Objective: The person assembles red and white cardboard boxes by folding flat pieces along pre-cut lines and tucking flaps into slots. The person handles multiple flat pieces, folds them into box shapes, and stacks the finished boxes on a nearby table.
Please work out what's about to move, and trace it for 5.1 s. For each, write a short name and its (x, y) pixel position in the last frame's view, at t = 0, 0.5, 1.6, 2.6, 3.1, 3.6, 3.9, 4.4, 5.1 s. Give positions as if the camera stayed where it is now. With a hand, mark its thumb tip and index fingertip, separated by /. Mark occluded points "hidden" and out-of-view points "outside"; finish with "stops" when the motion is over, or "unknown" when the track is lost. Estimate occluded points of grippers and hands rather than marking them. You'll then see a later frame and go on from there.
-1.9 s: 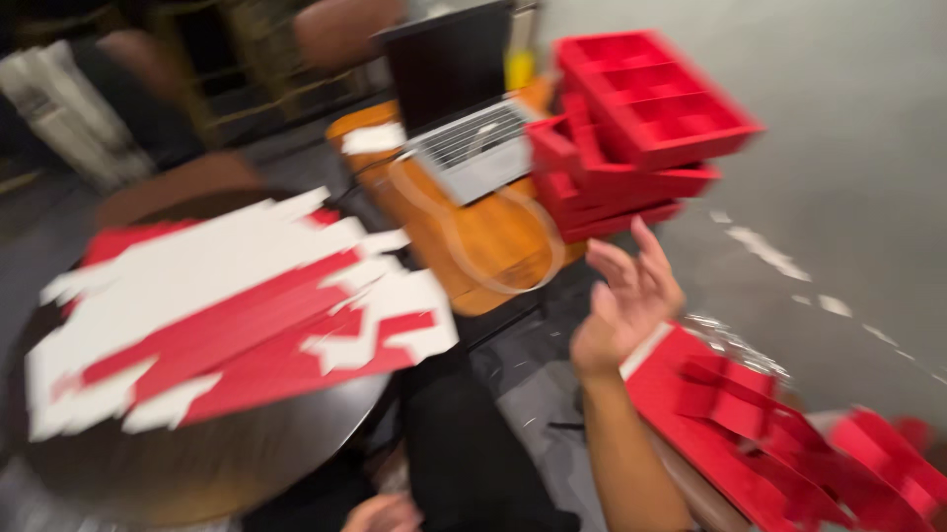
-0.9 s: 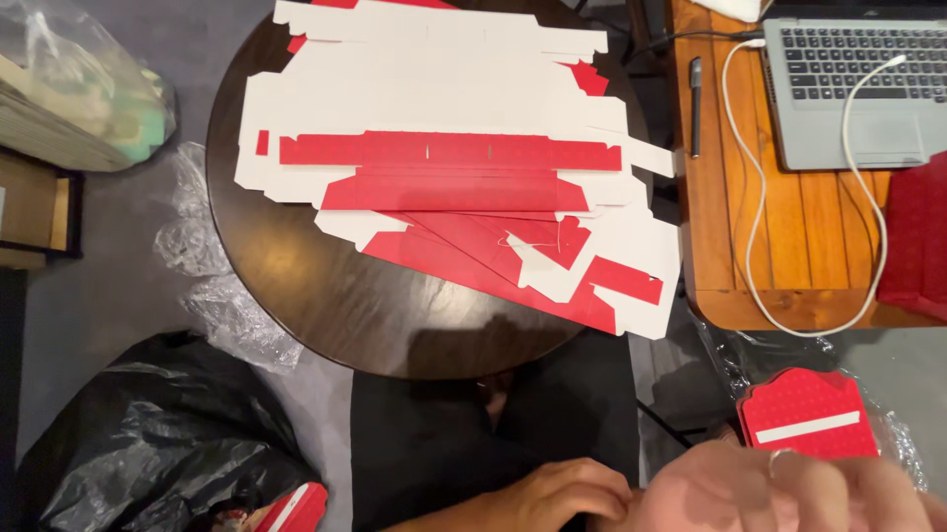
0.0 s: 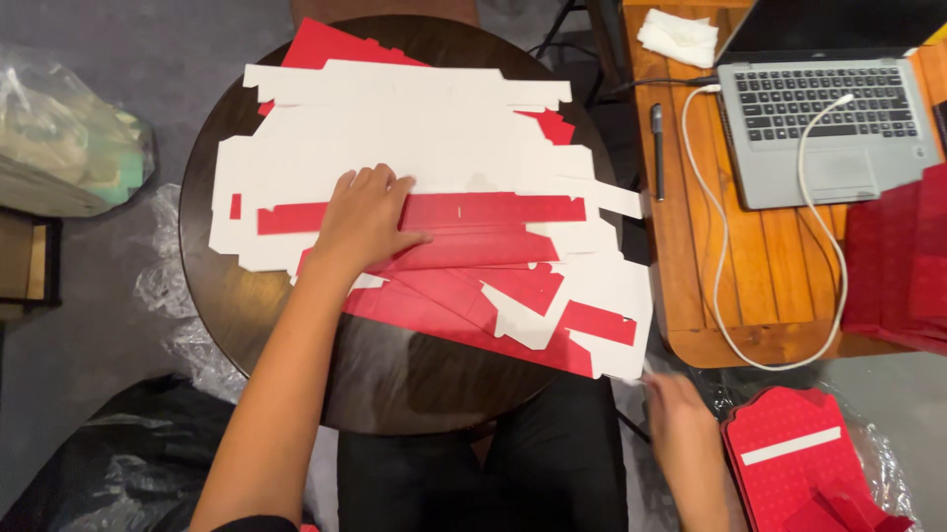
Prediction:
red and white flat cardboard box blank: (411, 166) (448, 336) (443, 358) (447, 392) (447, 373) (449, 347) (451, 336) (449, 352) (461, 416)
left hand: (424, 237)/(409, 178) (455, 456)/(457, 452) (451, 444)/(446, 402) outside/(446, 508) (423, 496)/(424, 491) (420, 437)/(400, 392) (435, 456)/(441, 430) (420, 510)/(394, 467) (419, 501)/(423, 492)
right hand: (653, 390)/(653, 377) (555, 478)/(547, 448) (517, 421)/(520, 368) (564, 512)/(541, 503) (540, 472)/(541, 458) (531, 434)/(530, 393) (502, 465)/(489, 438) (521, 484)/(524, 438) (554, 501)/(547, 474)

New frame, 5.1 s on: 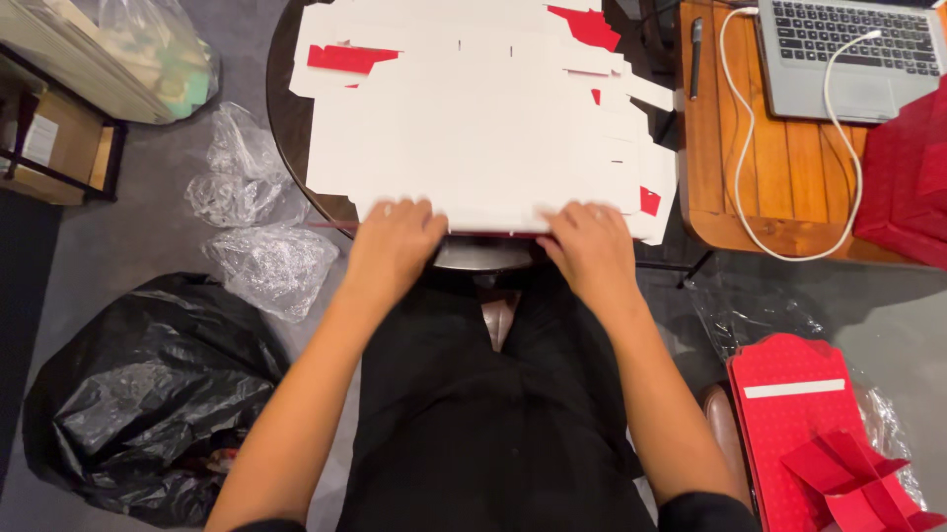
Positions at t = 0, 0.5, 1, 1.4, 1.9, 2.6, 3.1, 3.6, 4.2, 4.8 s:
red and white flat cardboard box blank: (476, 145) (476, 139) (467, 129) (471, 130) (476, 139) (495, 183) (497, 178) (498, 191) (494, 176) (487, 183)
left hand: (429, 233)/(434, 223) (435, 272)/(445, 257) (443, 218)/(436, 207) (448, 243)/(461, 215) (420, 272)/(433, 239) (441, 281)/(441, 229) (475, 262)/(487, 210) (468, 284)/(476, 233) (482, 254)/(490, 201) (462, 282)/(477, 254)
right hand: (544, 240)/(541, 203) (545, 269)/(537, 254) (532, 213)/(536, 199) (502, 235)/(492, 206) (515, 269)/(522, 225) (612, 292)/(644, 249) (567, 333)/(568, 312) (566, 300)/(598, 281) (535, 259)/(537, 221) (539, 281)/(537, 253)

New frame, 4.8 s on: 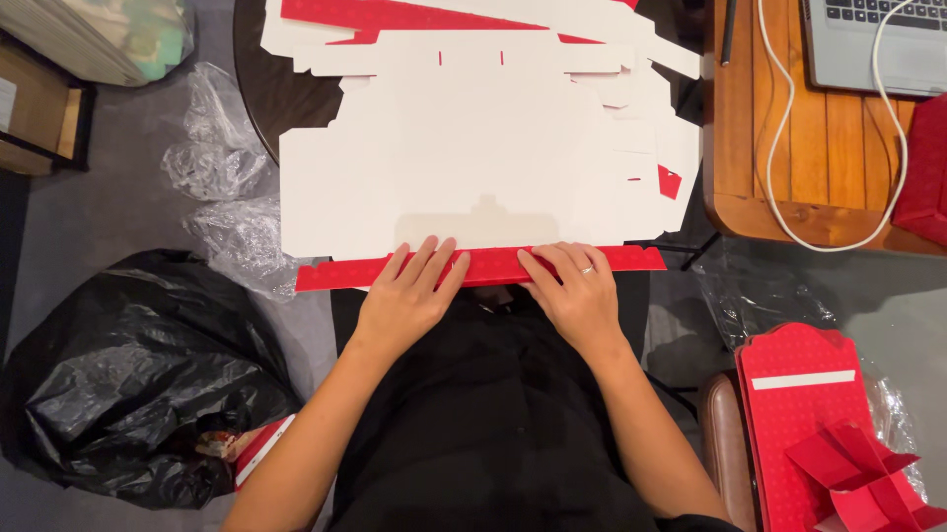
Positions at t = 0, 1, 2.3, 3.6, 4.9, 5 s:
left hand: (442, 282)/(458, 251) (469, 280)/(463, 252) (465, 254)/(461, 244) (463, 251)/(435, 248) (462, 249)/(430, 243) (454, 246)/(416, 245)
right hand: (528, 282)/(526, 252) (510, 282)/(518, 248) (478, 264)/(493, 253) (526, 256)/(530, 244) (516, 254)/(539, 249) (532, 249)/(564, 246)

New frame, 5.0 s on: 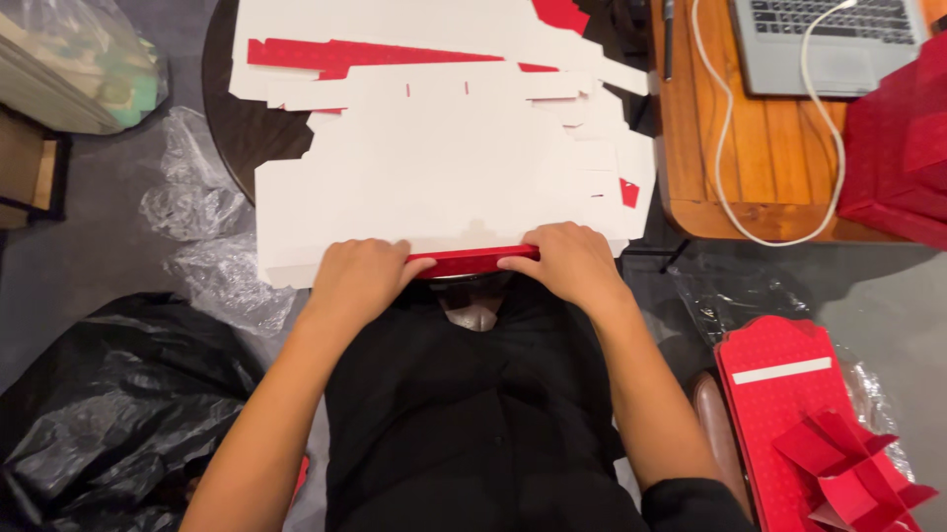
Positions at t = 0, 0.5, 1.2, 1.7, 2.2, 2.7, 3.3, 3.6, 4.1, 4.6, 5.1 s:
red and white flat cardboard box blank: (444, 188) (446, 203) (439, 132) (417, 182) (454, 204) (467, 203) (478, 204) (481, 201) (482, 200) (480, 195) (475, 209)
left hand: (428, 264)/(392, 266) (441, 303)/(444, 289) (263, 246)/(216, 196) (306, 248)/(316, 240) (393, 291)/(412, 246) (452, 299)/(451, 253) (389, 247)/(359, 191) (323, 217)/(278, 178) (495, 410)/(480, 404) (392, 282)/(389, 261) (384, 284)/(386, 276)
right hand: (503, 263)/(535, 258) (519, 298)/(532, 270) (568, 150)/(576, 102) (459, 103)/(447, 70) (491, 256)/(479, 217) (315, 312)/(292, 257) (533, 301)/(494, 270) (537, 298)/(500, 267) (549, 290)/(512, 269) (550, 273)/(522, 258) (623, 298)/(648, 279)

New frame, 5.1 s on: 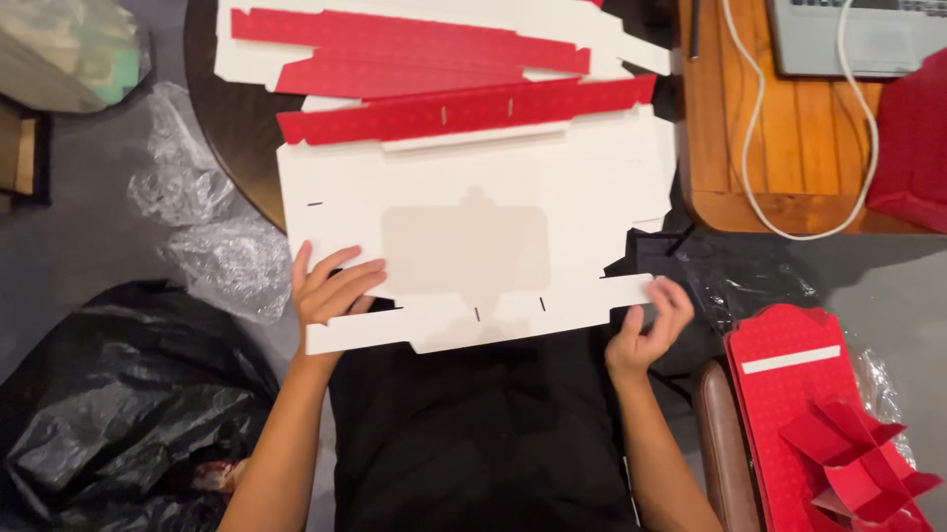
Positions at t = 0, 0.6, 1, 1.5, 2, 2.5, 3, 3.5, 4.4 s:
red and white flat cardboard box blank: (476, 202) (483, 209) (484, 202) (480, 181) (479, 175) (486, 182) (403, 158) (441, 168) (443, 162)
left hand: (379, 285)/(381, 276) (381, 289)/(380, 278) (380, 279)/(382, 276) (382, 253)/(359, 249) (469, 302)/(468, 253) (398, 288)/(377, 246) (415, 210)/(398, 176) (439, 299)/(448, 269) (431, 293)/(440, 262)
right hand: (635, 296)/(662, 277) (631, 280)/(661, 252) (606, 257)/(605, 261) (586, 222)/(603, 218) (477, 296)/(473, 248) (631, 261)/(650, 222) (588, 209)/(619, 165) (518, 281)/(506, 262) (523, 271)/(507, 255)

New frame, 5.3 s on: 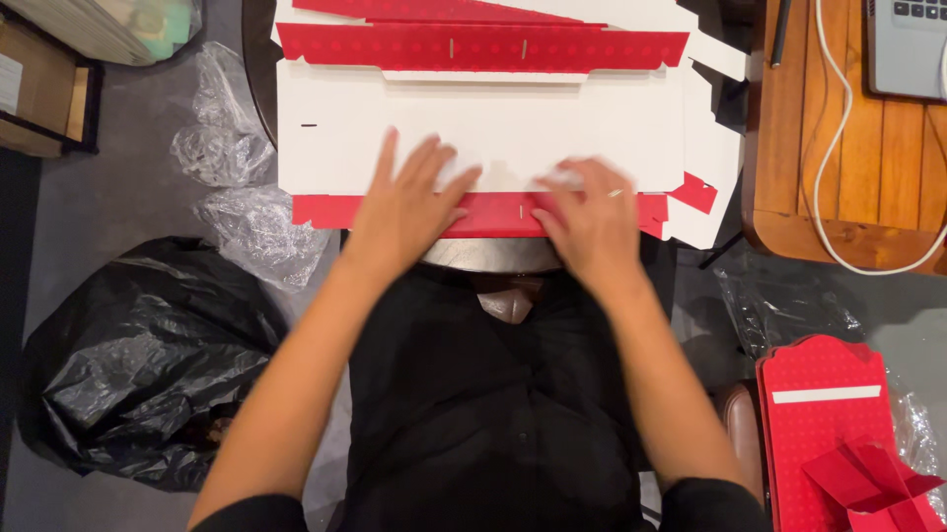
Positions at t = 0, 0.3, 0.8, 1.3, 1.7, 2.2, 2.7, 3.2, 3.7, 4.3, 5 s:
red and white flat cardboard box blank: (482, 140) (481, 147) (489, 156) (485, 158) (484, 151) (482, 144) (481, 139) (483, 156) (481, 162) (493, 147) (498, 153)
left hand: (456, 208)/(465, 176) (463, 250)/(467, 220) (403, 277)/(386, 241) (454, 283)/(461, 267) (458, 303)/(469, 276) (454, 282)/(464, 265) (459, 215)/(439, 201) (452, 274)/(465, 252) (413, 291)/(426, 267) (500, 279)/(490, 223) (473, 265)/(475, 216)
right hand: (539, 217)/(547, 185) (470, 285)/(475, 231) (583, 262)/(601, 217) (542, 275)/(537, 250) (547, 291)/(537, 273) (545, 271)/(537, 254) (536, 219)/(540, 188) (482, 298)/(495, 238) (585, 279)/(600, 232) (507, 284)/(522, 229) (541, 266)/(551, 222)

